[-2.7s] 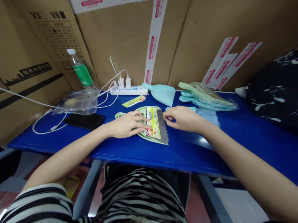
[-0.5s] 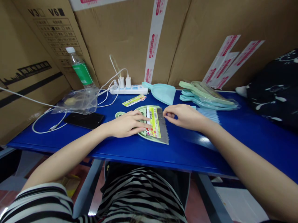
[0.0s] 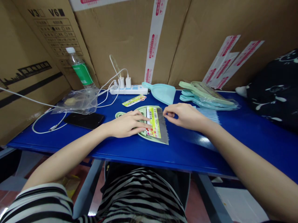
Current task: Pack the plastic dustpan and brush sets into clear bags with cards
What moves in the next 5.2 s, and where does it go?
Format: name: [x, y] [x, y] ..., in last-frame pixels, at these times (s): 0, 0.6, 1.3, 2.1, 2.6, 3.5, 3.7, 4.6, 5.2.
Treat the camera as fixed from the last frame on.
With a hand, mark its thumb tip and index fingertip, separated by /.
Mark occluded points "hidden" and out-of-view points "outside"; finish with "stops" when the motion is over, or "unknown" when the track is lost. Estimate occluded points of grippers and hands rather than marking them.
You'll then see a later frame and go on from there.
left hand: [145, 130]/[151, 129] [145, 129]/[152, 129] [145, 130]/[152, 129] [145, 130]/[152, 129] [145, 129]/[152, 129] [145, 129]/[152, 129] [145, 129]/[152, 129] [143, 124]/[149, 122] [104, 102]/[106, 104]

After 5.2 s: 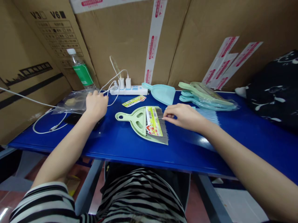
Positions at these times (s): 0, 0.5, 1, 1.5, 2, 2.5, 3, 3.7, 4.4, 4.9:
clear plastic bag: [78, 102] [76, 103] [80, 106] [87, 116] [88, 116] [89, 116] [85, 115] [85, 115] [84, 114] [81, 113]
left hand: [104, 102]/[106, 104] [100, 103]/[99, 105] [104, 103]/[103, 104] [119, 106]/[112, 109] [122, 107]/[114, 112] [126, 107]/[118, 112] [122, 106]/[112, 114] [112, 109]/[110, 111] [107, 108]/[115, 105] [105, 109]/[110, 104]
right hand: [163, 117]/[166, 121] [161, 118]/[160, 118] [155, 117]/[151, 107] [157, 115]/[152, 111] [158, 115]/[154, 112] [159, 117]/[155, 117] [160, 117]/[157, 117] [158, 119]/[151, 113] [158, 120]/[151, 115] [158, 120]/[151, 115]

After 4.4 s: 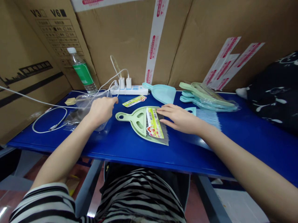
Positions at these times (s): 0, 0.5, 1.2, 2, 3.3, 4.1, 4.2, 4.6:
green dustpan and brush set: [144, 123] [144, 123] [144, 123] [144, 123] [153, 125] [151, 123] stops
yellow printed label card: [154, 123] [154, 123] [154, 123] [154, 123] [163, 128] [162, 125] [162, 125] [165, 124]
clear plastic bag: [84, 113] [81, 113] [84, 113] [88, 111] [93, 115] stops
left hand: [107, 108]/[115, 104] [105, 108]/[110, 104] [112, 112]/[111, 106] [114, 116]/[116, 119] [125, 121]/[127, 120] [122, 120]/[125, 120] [122, 120]/[124, 120] [122, 120]/[127, 118]
right hand: [158, 120]/[152, 115] [158, 120]/[151, 115] [158, 120]/[151, 115] [157, 118]/[152, 108] [162, 107]/[159, 111] [163, 110]/[155, 104] [162, 111]/[155, 106] [162, 114]/[158, 108]

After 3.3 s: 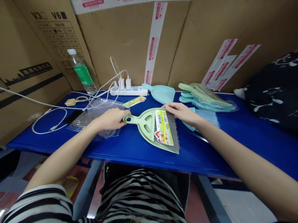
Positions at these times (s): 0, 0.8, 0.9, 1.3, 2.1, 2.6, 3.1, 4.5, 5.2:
green dustpan and brush set: [153, 126] [151, 124] [151, 124] [152, 123] [155, 120] [150, 123] [148, 123] [146, 122] [145, 122]
yellow printed label card: [163, 128] [162, 126] [162, 126] [164, 124] [165, 122] [160, 124] [158, 124] [156, 123] [155, 125]
clear plastic bag: [93, 115] [93, 115] [93, 115] [93, 115] [96, 117] [101, 120] [103, 123] [111, 125] [112, 126]
left hand: [124, 121]/[127, 121] [122, 120]/[125, 120] [122, 120]/[124, 121] [122, 120]/[127, 119] [116, 116]/[119, 100] [122, 114]/[126, 102] [125, 111]/[131, 101] [120, 111]/[120, 91] [119, 112]/[122, 98]
right hand: [161, 108]/[158, 112] [162, 111]/[155, 104] [161, 112]/[154, 106] [161, 115]/[158, 109] [163, 112]/[160, 106] [158, 115]/[155, 108] [157, 114]/[155, 108] [157, 114]/[154, 108] [155, 116]/[153, 110]

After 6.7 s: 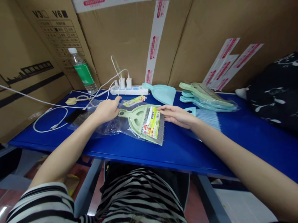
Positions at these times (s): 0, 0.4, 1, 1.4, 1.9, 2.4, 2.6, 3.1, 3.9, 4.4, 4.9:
green dustpan and brush set: [142, 121] [139, 120] [140, 119] [138, 119] [139, 119] [136, 118] [135, 118] [136, 118] [136, 118] [133, 118] [131, 118]
yellow printed label card: [152, 123] [148, 122] [150, 121] [150, 121] [148, 121] [146, 121] [145, 121] [143, 121] [145, 121] [142, 121] [140, 121]
left hand: [116, 109]/[119, 98] [113, 108]/[115, 99] [113, 108]/[116, 101] [112, 107]/[116, 100] [112, 108]/[116, 103] [108, 106]/[111, 102] [107, 106]/[111, 103] [108, 106]/[112, 103] [108, 106]/[112, 104] [105, 106]/[109, 104] [103, 106]/[107, 104]
right hand: [157, 113]/[156, 111] [155, 116]/[155, 111] [152, 122]/[151, 111] [152, 122]/[151, 111] [150, 122]/[148, 113] [152, 120]/[149, 114] [151, 120]/[148, 116] [149, 121]/[146, 117] [152, 118]/[148, 115] [153, 119]/[150, 115] [152, 119]/[146, 114]

